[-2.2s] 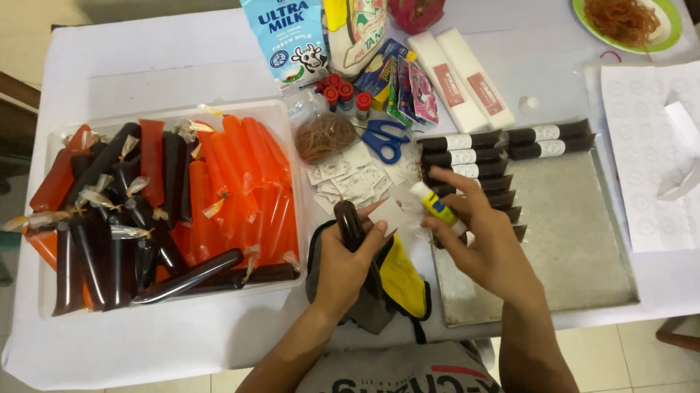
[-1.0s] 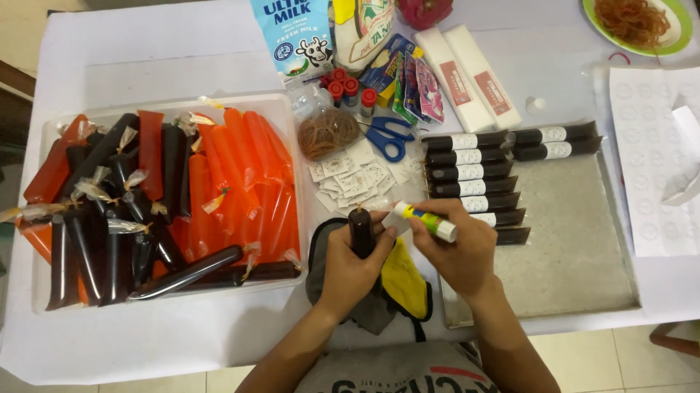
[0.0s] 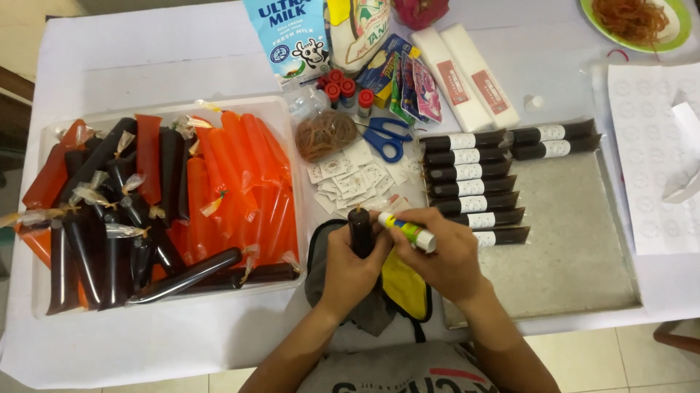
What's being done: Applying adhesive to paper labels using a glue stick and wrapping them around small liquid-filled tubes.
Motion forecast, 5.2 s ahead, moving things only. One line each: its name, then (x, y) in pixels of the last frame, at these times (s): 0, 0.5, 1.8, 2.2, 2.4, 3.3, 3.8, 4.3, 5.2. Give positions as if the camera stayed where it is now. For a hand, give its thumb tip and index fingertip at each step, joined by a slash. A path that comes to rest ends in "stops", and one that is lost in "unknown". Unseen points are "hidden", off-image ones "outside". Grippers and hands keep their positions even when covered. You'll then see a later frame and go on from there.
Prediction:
yellow and white glue stick: (408, 231) (414, 220) (412, 222) (414, 218) (406, 227) (412, 227) (410, 230) (417, 224) (418, 226)
white paper label: (392, 210) (388, 212) (384, 213) (386, 212) (382, 210) (385, 208) (383, 208) (386, 208) (374, 210)
dark liquid-filled tube: (361, 235) (357, 232) (353, 232) (354, 233) (351, 233) (351, 236) (348, 234) (350, 234) (343, 237)
left hand: (398, 225)/(400, 216) (387, 227)/(386, 218) (385, 226)/(385, 207) (384, 227)/(381, 212) (384, 227)/(382, 211) (383, 227)/(386, 194) (378, 224)/(368, 180) (387, 223)/(384, 189) (371, 217)/(371, 196)
right hand: (386, 230)/(393, 220) (400, 220)/(406, 215) (396, 222)/(408, 209) (399, 219)/(412, 207) (390, 231)/(401, 217) (395, 228)/(405, 217) (393, 232)/(402, 218) (402, 222)/(414, 210) (403, 224)/(412, 214)

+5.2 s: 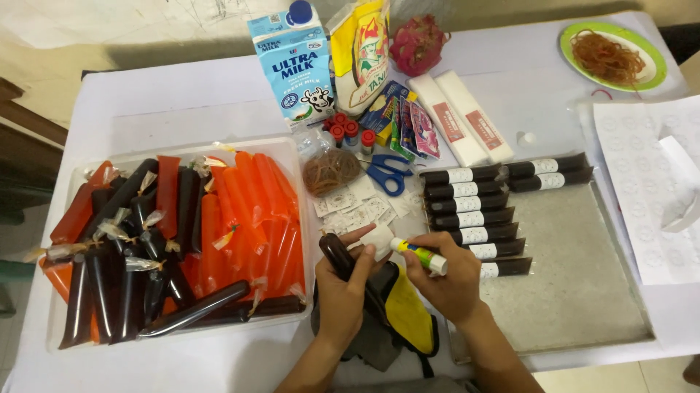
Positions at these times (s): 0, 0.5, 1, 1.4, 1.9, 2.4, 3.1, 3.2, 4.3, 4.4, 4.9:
yellow and white glue stick: (420, 255) (421, 252) (417, 254) (408, 260) (406, 260) (421, 248) (409, 264) (408, 264) (418, 256) (417, 263) (418, 255)
white paper label: (377, 241) (383, 242) (385, 242) (386, 235) (388, 234) (394, 246) (393, 239) (393, 238) (384, 246) stops
dark liquid-filled tube: (348, 267) (354, 267) (355, 266) (358, 266) (360, 266) (363, 269) (361, 268) (360, 268) (363, 272) (363, 272) (355, 269)
left hand: (374, 248)/(374, 228) (382, 254)/(380, 238) (384, 254)/(386, 241) (387, 261)/(391, 241) (387, 262)/(388, 260) (392, 264)/(400, 252) (392, 260)/(393, 258) (389, 260)/(390, 254) (388, 260)/(375, 283) (388, 260)/(368, 285) (381, 254)/(389, 232)
right hand: (405, 254)/(413, 245) (407, 253)/(416, 239) (404, 255)/(412, 242) (393, 263)/(404, 249) (393, 262)/(401, 248) (407, 249)/(418, 238) (397, 263)/(407, 249) (394, 266)/(404, 252) (405, 256)/(413, 243) (399, 264)/(409, 248) (401, 254)/(413, 243)

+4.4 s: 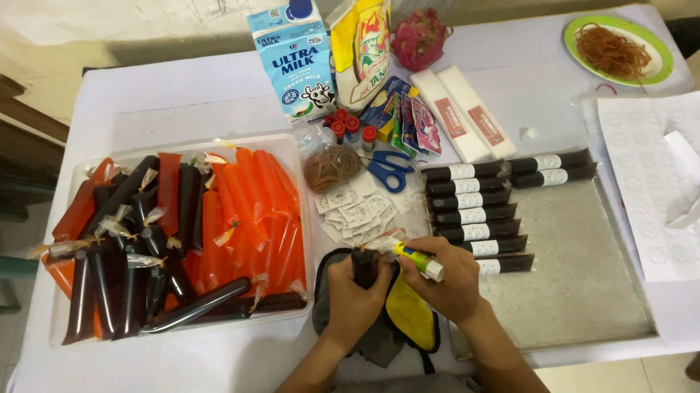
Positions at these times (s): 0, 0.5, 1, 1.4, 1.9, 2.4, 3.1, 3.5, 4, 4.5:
yellow and white glue stick: (418, 260) (419, 251) (423, 245) (418, 251) (420, 248) (419, 249) (425, 197) (406, 202) (417, 183) (420, 181)
white paper label: (384, 243) (386, 241) (389, 241) (388, 241) (382, 238) (383, 238) (378, 188) (383, 187) stops
dark liquid-filled tube: (364, 269) (356, 265) (356, 265) (355, 265) (351, 263) (353, 261) (347, 221) (357, 217) stops
left hand: (389, 257)/(369, 282) (382, 251)/(390, 229) (385, 253)/(389, 235) (381, 251)/(388, 228) (382, 251)/(382, 226) (381, 251)/(380, 230) (380, 194)/(378, 194) (387, 202)/(386, 184) (381, 199)/(384, 181) (382, 200)/(387, 178)
right hand: (401, 261)/(410, 245) (402, 251)/(414, 240) (410, 246)/(419, 234) (403, 252)/(413, 238) (406, 249)/(417, 237) (404, 251)/(414, 238) (401, 198)/(407, 181) (385, 201)/(394, 192) (394, 183)/(400, 175) (402, 178)/(406, 170)

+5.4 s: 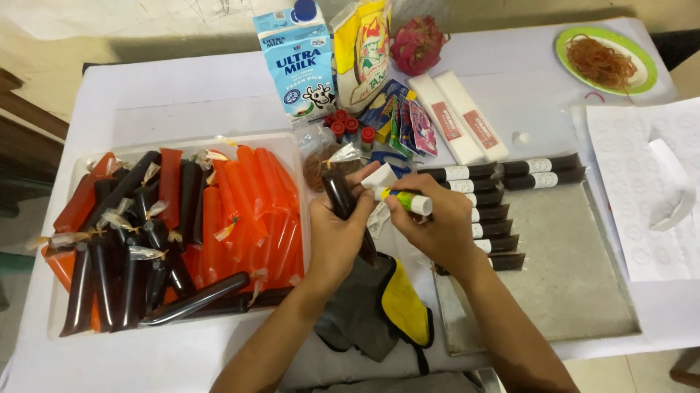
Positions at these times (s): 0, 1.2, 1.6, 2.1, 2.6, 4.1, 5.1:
yellow and white glue stick: (405, 200) (420, 187) (480, 150) (411, 189) (409, 187) (434, 164) (440, 165)
white paper label: (380, 180) (385, 187) (392, 196) (409, 241) (412, 238) (390, 212) (394, 213)
dark liquid-filled tube: (348, 211) (356, 216) (352, 221) (367, 250) (364, 241) (384, 210) (392, 208)
left hand: (374, 194)/(375, 168) (383, 202)/(383, 182) (388, 203)/(389, 182) (411, 248)/(415, 223) (408, 238)/(397, 221) (363, 208)/(387, 188) (379, 205)/(389, 176)
right hand: (383, 198)/(392, 191) (398, 181)/(405, 176) (476, 149)/(484, 141) (418, 217)/(398, 213) (407, 234)/(407, 230) (404, 210)/(407, 209) (407, 203)/(411, 207)

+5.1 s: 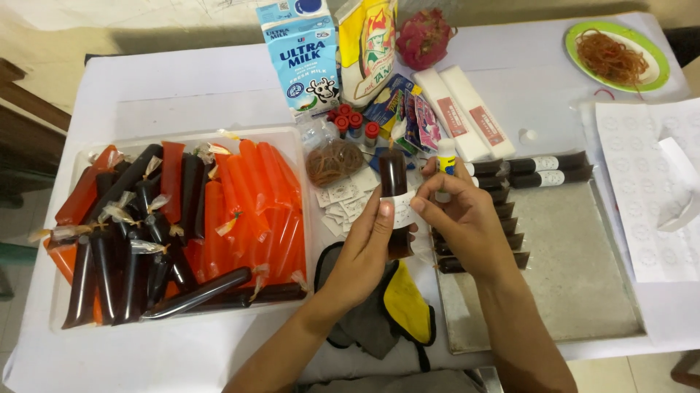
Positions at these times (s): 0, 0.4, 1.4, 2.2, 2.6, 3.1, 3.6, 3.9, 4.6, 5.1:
yellow and white glue stick: (446, 162) (440, 163) (446, 183) (445, 177) (444, 177) (434, 185) (442, 182) (600, 133) (576, 175) (580, 179)
white paper label: (398, 210) (398, 212) (400, 198) (392, 201) (390, 200) (394, 207) (398, 206) (540, 165) (554, 196) (553, 197)
dark liquid-filled tube: (396, 205) (397, 205) (392, 192) (385, 196) (382, 194) (387, 200) (389, 198) (536, 153) (549, 196) (548, 197)
left hand: (383, 202)/(393, 172) (379, 200)/(403, 177) (386, 195)/(399, 166) (375, 197)/(386, 171) (375, 198)/(384, 170) (383, 199)/(394, 172) (387, 207)/(398, 178) (349, 211)/(335, 165) (315, 211)/(309, 179) (329, 213)/(324, 181)
right hand: (412, 200)/(416, 204) (410, 201)/(412, 205) (390, 205)/(405, 180) (380, 217)/(405, 190) (385, 211)/(400, 189) (382, 213)/(396, 188) (388, 217)/(403, 194) (523, 177)/(546, 151) (557, 210)/(557, 189) (555, 210)/(554, 188)

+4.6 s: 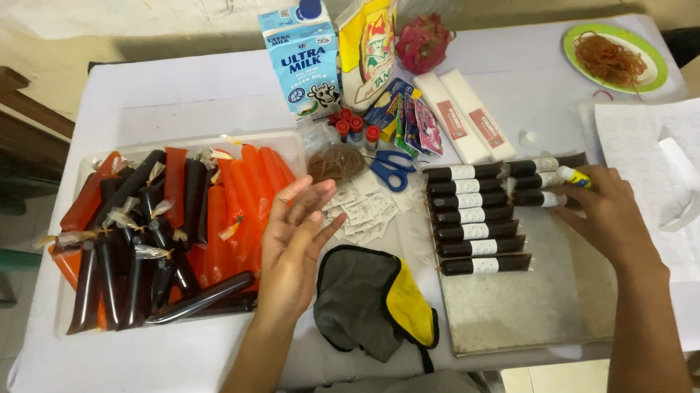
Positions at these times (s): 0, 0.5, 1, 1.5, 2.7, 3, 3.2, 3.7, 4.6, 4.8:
yellow and white glue stick: (575, 177) (579, 181) (578, 184) (612, 158) (423, 204) (424, 204) (439, 207) (439, 207) hidden hidden
dark liquid-filled tube: (227, 305) (227, 305) (227, 305) (227, 305) (233, 300) (233, 299) (229, 298) (229, 284) (370, 203) (367, 183)
gray and yellow cloth: (375, 301) (375, 301) (375, 301) (375, 301) (375, 301) (375, 301) (375, 301) (378, 304) (432, 199) (436, 187)
left hand: (316, 215)/(310, 183) (329, 218)/(325, 185) (338, 221)/(337, 190) (296, 204)/(292, 189) (245, 309)/(249, 293) (243, 310)/(250, 288) (237, 305)/(251, 297) (213, 279)/(238, 266) (355, 166)/(381, 159) (360, 154)/(385, 148)
right hand: (557, 212)/(556, 190) (555, 212)/(553, 190) (558, 203)/(557, 184) (594, 182)/(567, 162) (416, 214)/(418, 200) (410, 221)/(422, 180) (407, 213)/(448, 157) (395, 278)/(383, 263) (451, 173)/(436, 136) (441, 172)/(424, 136)

